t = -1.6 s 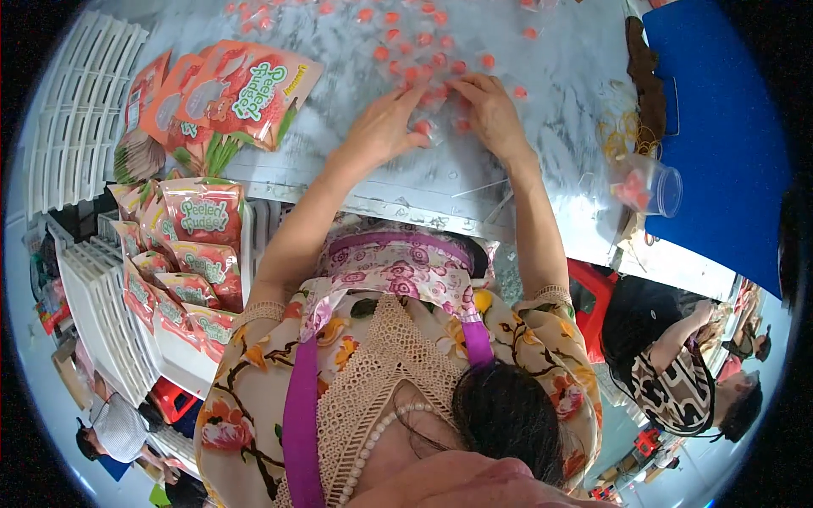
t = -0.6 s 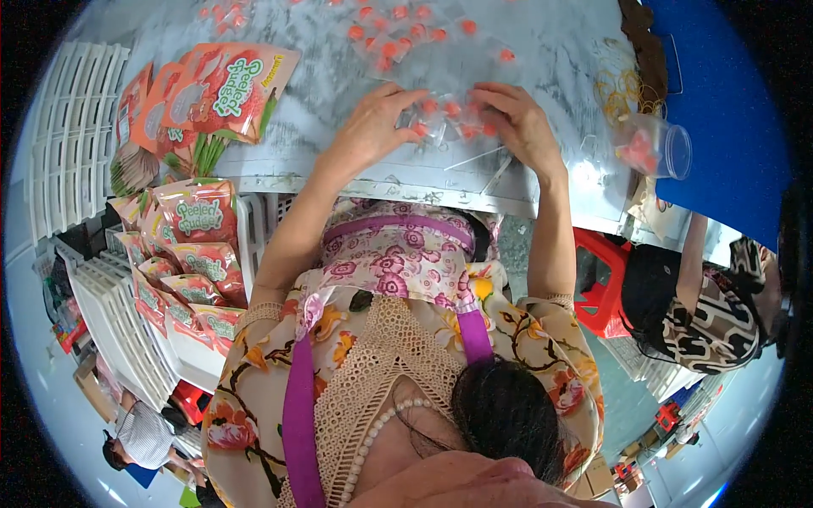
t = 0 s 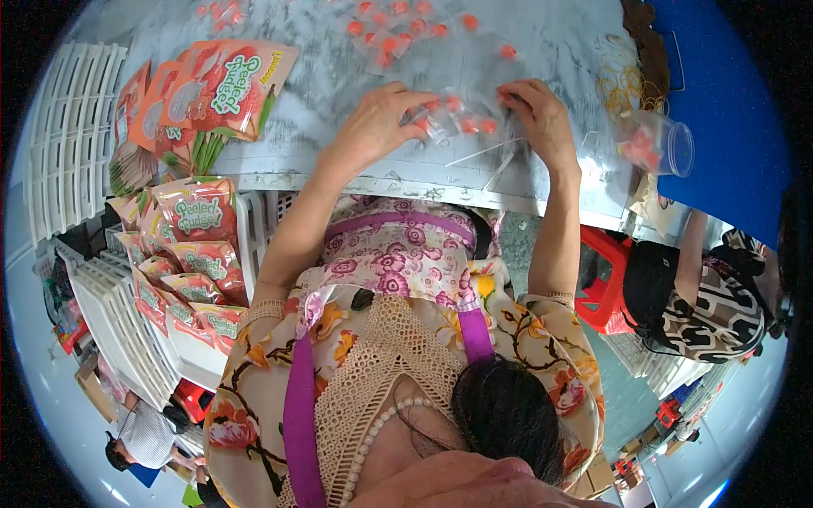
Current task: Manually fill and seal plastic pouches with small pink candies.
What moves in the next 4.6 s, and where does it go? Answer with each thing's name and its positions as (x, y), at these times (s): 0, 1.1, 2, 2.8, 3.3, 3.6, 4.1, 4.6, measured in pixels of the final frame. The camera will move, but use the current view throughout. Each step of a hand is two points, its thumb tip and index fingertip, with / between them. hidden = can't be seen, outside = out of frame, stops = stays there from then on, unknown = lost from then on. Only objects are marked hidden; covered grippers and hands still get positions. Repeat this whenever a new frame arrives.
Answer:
bunch of wrapped pink candies: (457, 118) (469, 137) (450, 127) (416, 112) (421, 117) stops
left hand: (421, 136)/(436, 96) (461, 132)/(463, 119) (350, 51)/(351, 28) (375, 110)/(378, 59) (373, 29)/outside (378, 37)/(379, 2) (391, 54)/(419, 2) (391, 54)/outside
right hand: (514, 100)/(506, 90) (503, 121)/(498, 100) (446, 64)/(421, 48) (433, 77)/(402, 59) (516, 61)/(517, 33) (517, 71)/(522, 40) (487, 52)/(483, 23) (469, 42)/(465, 14)

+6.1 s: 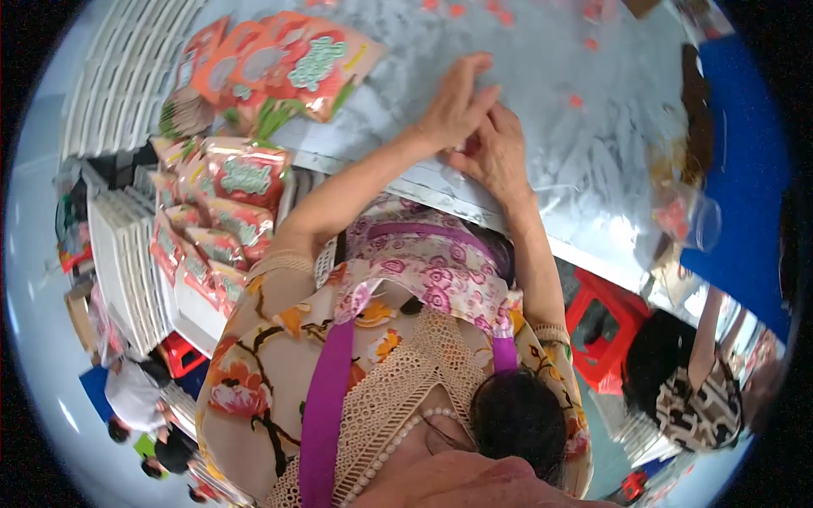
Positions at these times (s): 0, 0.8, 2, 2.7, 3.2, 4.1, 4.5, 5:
pink Peeled Fudge pouch: (311, 66) (312, 58) (311, 52) (319, 47) (311, 40) (318, 42) (343, 38) (338, 39)
bunch of wrapped pink candies: (470, 137) (480, 123) (521, 100) (400, 94) (379, 82) (399, 82) (430, 101) (419, 97)
left hand: (490, 88)/(480, 57) (347, 97)/(351, 73) (334, 80)/(324, 87) (332, 78)/(335, 67) (331, 66)/(335, 59) (374, 60)/(376, 54) (413, 61)/(421, 52) (394, 59)/(397, 53)
right hand: (443, 156)/(466, 106) (475, 126)/(472, 104) (499, 90)/(506, 84) (382, 99)/(375, 84) (362, 87)/(356, 71) (383, 81)/(385, 91) (409, 68)/(406, 80) (410, 67)/(404, 79)

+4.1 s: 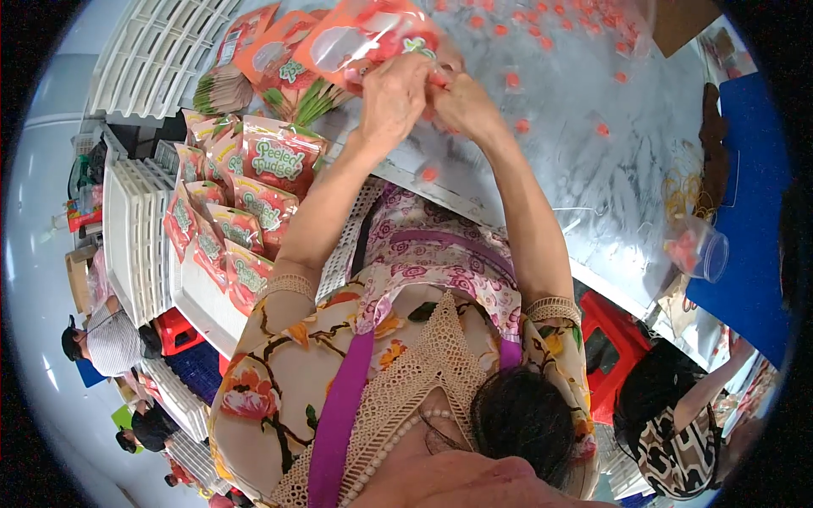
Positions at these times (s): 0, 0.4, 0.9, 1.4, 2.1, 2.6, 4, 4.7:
pink Peeled Fudge pouch: (371, 41) (396, 41) (391, 40) (405, 30) (408, 34) (414, 35) (411, 42) (391, 56)
bunch of wrapped pink candies: (441, 91) (468, 114) (460, 108) (452, 88) (463, 83) (459, 88) hidden hidden
left hand: (423, 66)/(425, 60) (460, 72)/(468, 65) (441, 68)/(445, 62) (446, 67)/(450, 58) (450, 62)/(456, 54) (443, 58)/(448, 56) (387, 6)/outside (361, 23)/(371, 16)
right hand: (426, 88)/(425, 98) (453, 79)/(447, 91) (455, 77)/(447, 88) (463, 67)/(450, 58) (453, 69)/(454, 56) (460, 61)/(450, 55) (512, 81)/(526, 56) (460, 117)/(467, 103)

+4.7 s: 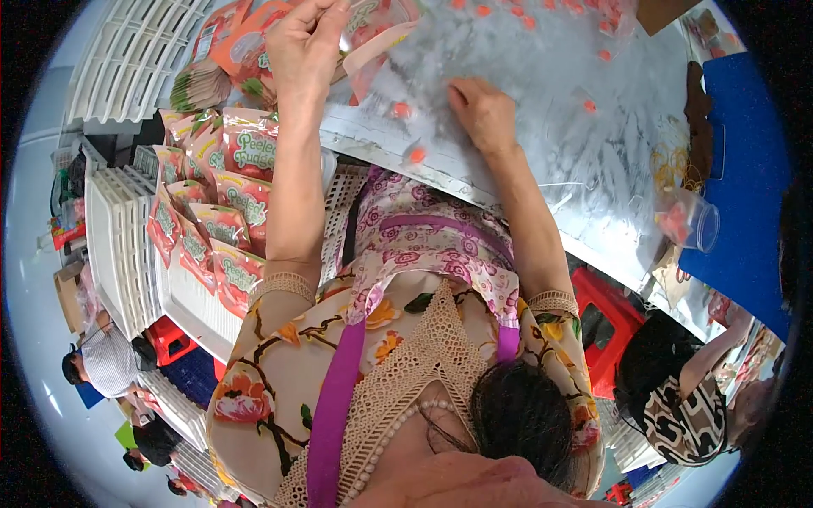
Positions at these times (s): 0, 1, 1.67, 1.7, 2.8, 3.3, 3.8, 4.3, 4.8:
pink Peeled Fudge pouch: (372, 38) (445, 50) (480, 48) (480, 48) (445, 78) (445, 62) (441, 97) (443, 106) (302, 159)
left hand: (342, 6)/outside (424, 28)/(428, 23) (463, 27)/(470, 24) (462, 26)/(469, 23) (419, 23)/(426, 27) (410, 43)/(417, 35) (436, 70)/(439, 58) (433, 70)/(438, 67) (258, 166)/(260, 149)
right hand: (442, 97)/(448, 83) (473, 120)/(474, 114) outside outside (492, 51)/(490, 43) (513, 47)/(517, 48) (473, 74)/(479, 58) (478, 75)/(486, 65) (381, 134)/(373, 104)

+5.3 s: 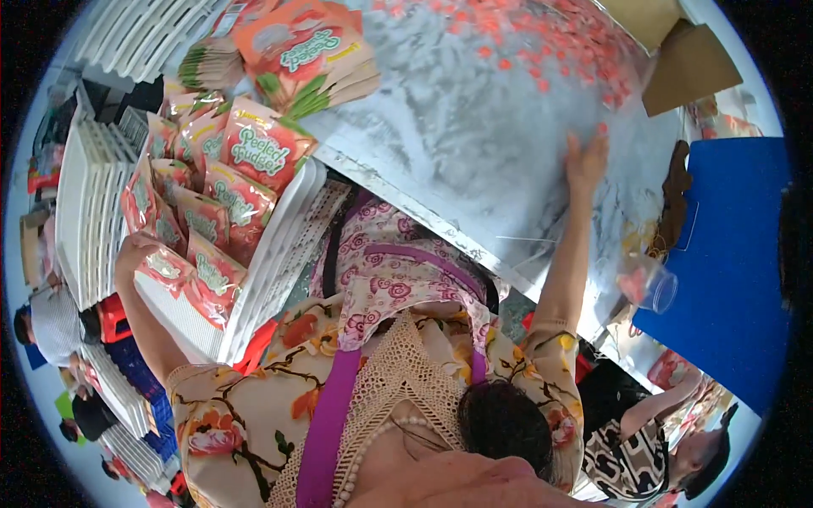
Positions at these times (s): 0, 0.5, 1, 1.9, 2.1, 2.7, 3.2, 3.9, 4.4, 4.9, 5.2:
bunch of wrapped pink candies: hidden (500, 32) (555, 143) (542, 157) (545, 161) (544, 203) (543, 190) (534, 190) stops
left hand: (150, 243)/(151, 236) (285, 135)/(285, 116) (327, 100)/(325, 64) (322, 97)/(319, 57) (323, 96)/(321, 56) (450, 89)/(470, 59) (499, 124)/(512, 98) (493, 56)/(496, 29) (487, 66)/(488, 52) (455, 53)/(461, 44) (448, 70)/(456, 54)
right hand: (570, 133)/(598, 128) (478, 28)/(485, 8) (576, 124)/(567, 117) (557, 167)/(572, 146) (535, 172)/(554, 156) (562, 183)/(566, 167) (558, 148)/(551, 126) (581, 202)/(586, 185) (586, 220)/(589, 209) stops

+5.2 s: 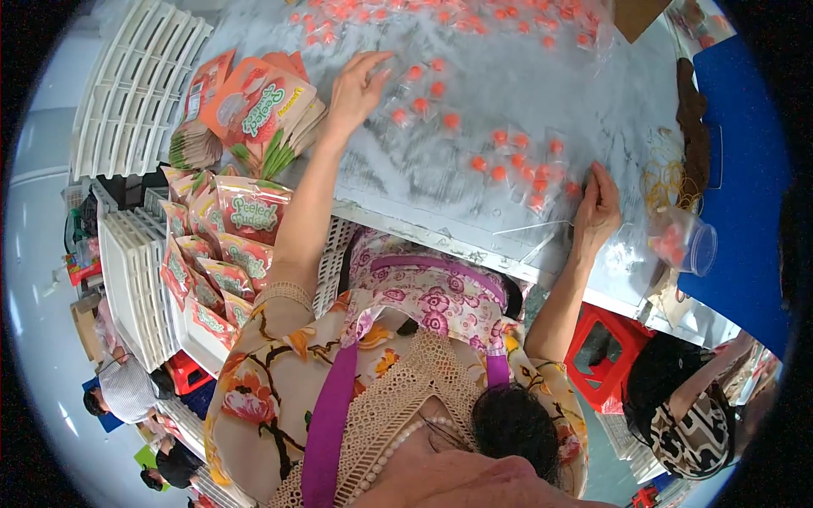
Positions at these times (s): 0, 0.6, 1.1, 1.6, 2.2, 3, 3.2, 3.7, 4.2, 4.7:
pink Peeled Fudge pouch: (257, 104) (257, 104) (254, 101) (296, 94) (320, 93) (360, 93) (379, 100) (411, 99) (415, 109) (428, 114)
bunch of wrapped pink candies: (523, 165) (509, 158) (485, 153) (492, 159) (492, 159) (492, 159) (485, 158) (542, 157) (491, 125) (466, 142)
left hand: (391, 73)/(393, 54) (485, 127)/(492, 100) (281, 142)/(278, 121) (303, 139)/(294, 139) (303, 126)/(312, 111) (324, 98)/(346, 79) (346, 100)/(370, 83) (386, 100)/(406, 79) (441, 116)/(459, 100) (438, 103)/(452, 93)
right hand: (593, 180)/(596, 165) (497, 186)/(539, 132) (469, 165)/(472, 129) (335, 160)/(309, 143) (355, 167)/(347, 158) (497, 205)/(514, 138) (486, 188)/(492, 128) (534, 145)/(537, 145) (517, 83)/(506, 90) (495, 100)/(496, 83)

